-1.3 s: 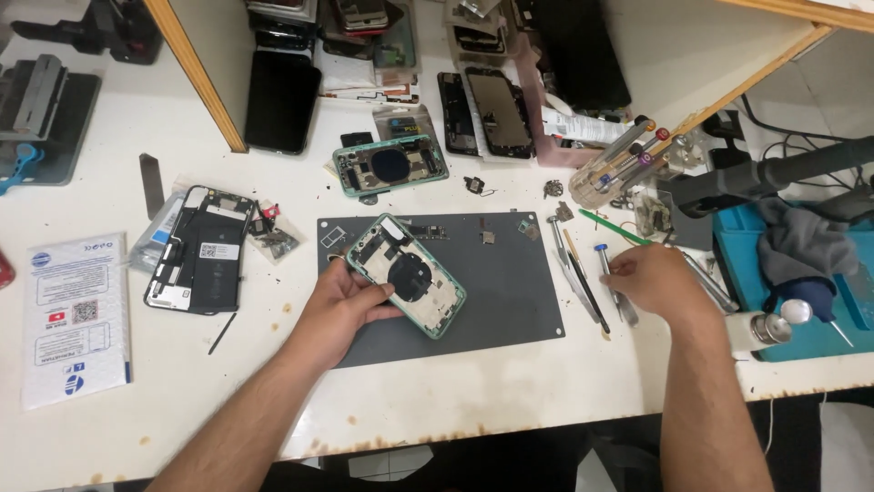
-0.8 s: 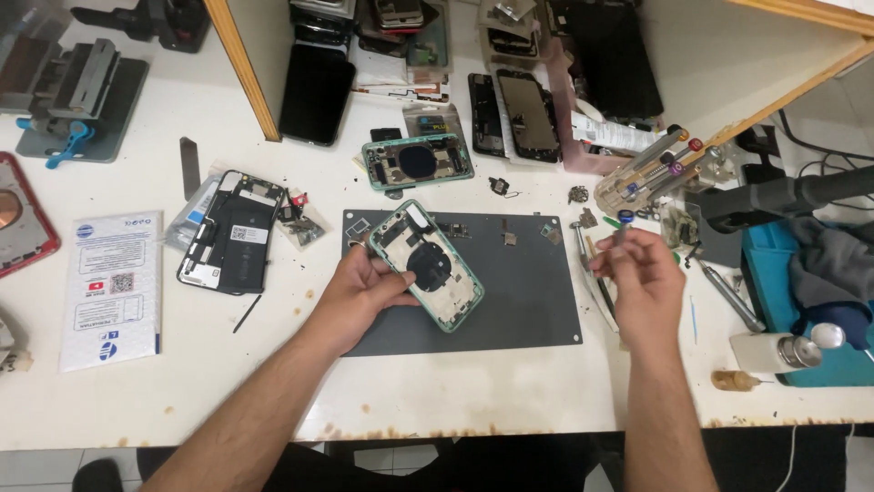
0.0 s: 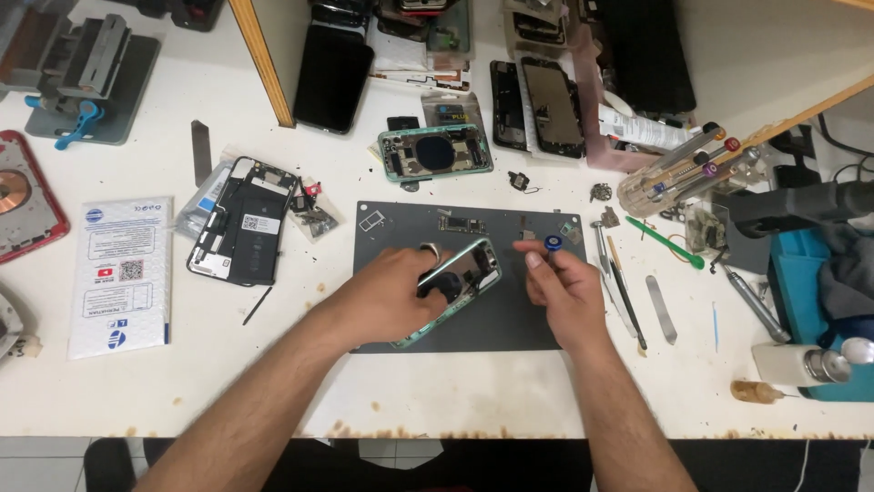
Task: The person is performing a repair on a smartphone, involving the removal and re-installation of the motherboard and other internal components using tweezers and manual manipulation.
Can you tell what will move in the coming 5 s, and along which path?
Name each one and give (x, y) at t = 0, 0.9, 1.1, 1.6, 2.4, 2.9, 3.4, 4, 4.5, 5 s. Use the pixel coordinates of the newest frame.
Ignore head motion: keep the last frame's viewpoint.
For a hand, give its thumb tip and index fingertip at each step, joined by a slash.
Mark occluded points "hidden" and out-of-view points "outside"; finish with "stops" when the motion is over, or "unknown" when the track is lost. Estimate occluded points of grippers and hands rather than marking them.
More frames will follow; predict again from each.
mint green phone housing: (445, 291) (451, 294) (448, 294) (449, 293) (450, 293) (447, 292) (453, 291) (465, 283) stops
silver screwdriver with blue cap: (552, 254) (464, 137) (431, 132) (433, 121) (453, 106) (442, 134) (443, 131) (560, 241) (505, 268) (492, 272)
left hand: (437, 290)/(435, 298) (428, 300)/(459, 267) (423, 303)/(458, 269) (421, 303)/(456, 268) (419, 303)/(454, 267) (424, 302)/(459, 267) (422, 302)/(447, 273) (438, 288)/(456, 263) stops
right hand: (531, 259)/(515, 251) (448, 179)/(455, 124) (442, 186)/(430, 121) (393, 137)/(462, 90) (457, 142)/(436, 95) (466, 169)/(423, 114) (443, 172)/(430, 112) (551, 253)/(555, 226) (489, 289)/(515, 242) (482, 286)/(505, 250)

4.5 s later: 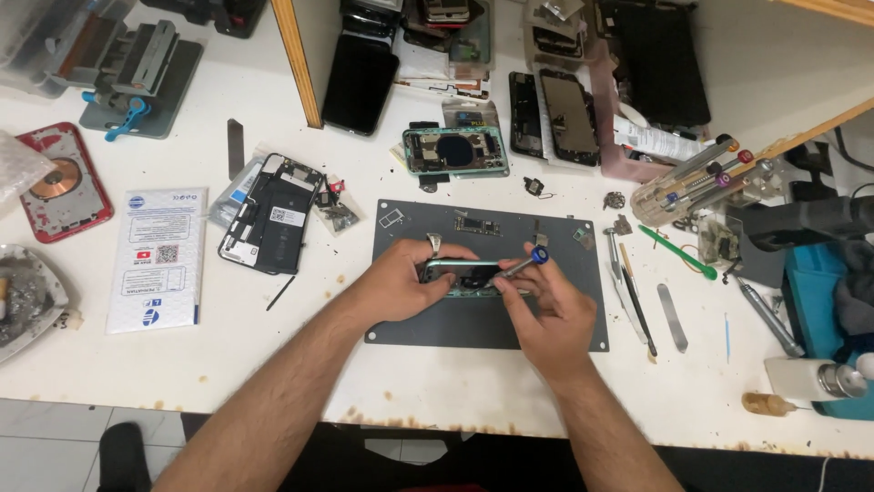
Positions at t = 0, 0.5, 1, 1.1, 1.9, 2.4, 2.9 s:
silver screwdriver with blue cap: (519, 267) (506, 269) (501, 269) (501, 269) (493, 272) stops
right hand: (503, 286)/(530, 241) (495, 283)/(520, 248) (490, 280)/(511, 247) (490, 280)/(511, 247) (487, 280)/(502, 253) stops

